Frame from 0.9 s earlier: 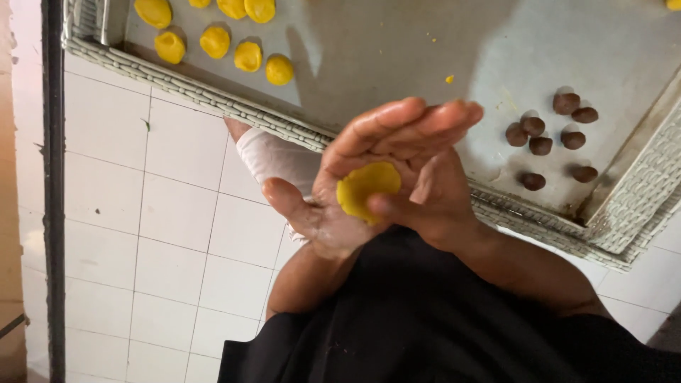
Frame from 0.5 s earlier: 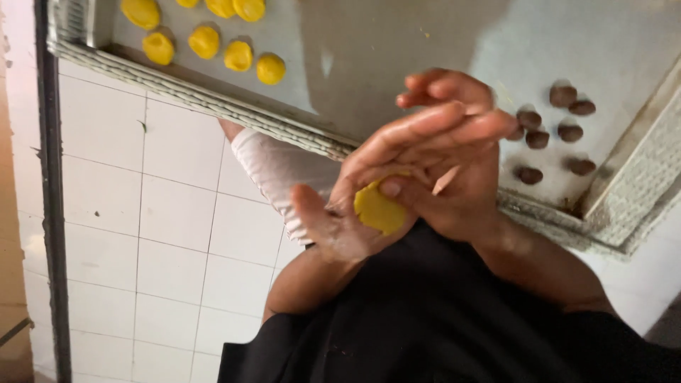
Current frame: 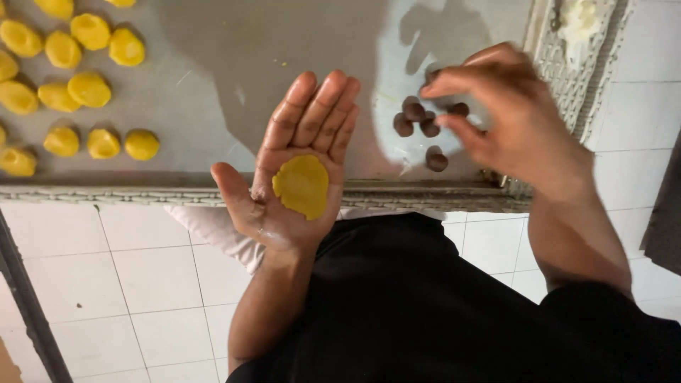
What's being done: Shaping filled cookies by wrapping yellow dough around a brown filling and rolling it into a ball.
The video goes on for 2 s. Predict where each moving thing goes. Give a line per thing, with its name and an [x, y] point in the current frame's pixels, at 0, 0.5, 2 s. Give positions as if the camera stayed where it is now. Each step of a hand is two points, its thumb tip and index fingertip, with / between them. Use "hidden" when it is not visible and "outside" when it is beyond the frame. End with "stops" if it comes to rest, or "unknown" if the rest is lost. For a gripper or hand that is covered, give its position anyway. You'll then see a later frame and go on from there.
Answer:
flattened yellow dough disc: [301, 185] [318, 170] [345, 186]
brown filling ball: [414, 110] [416, 113] [343, 192]
left hand: [216, 166]/[310, 83] [237, 130]/[335, 68] [271, 135]/[377, 70]
right hand: [439, 114]/[435, 93] [416, 126]/[406, 105] [352, 216]/[370, 199]

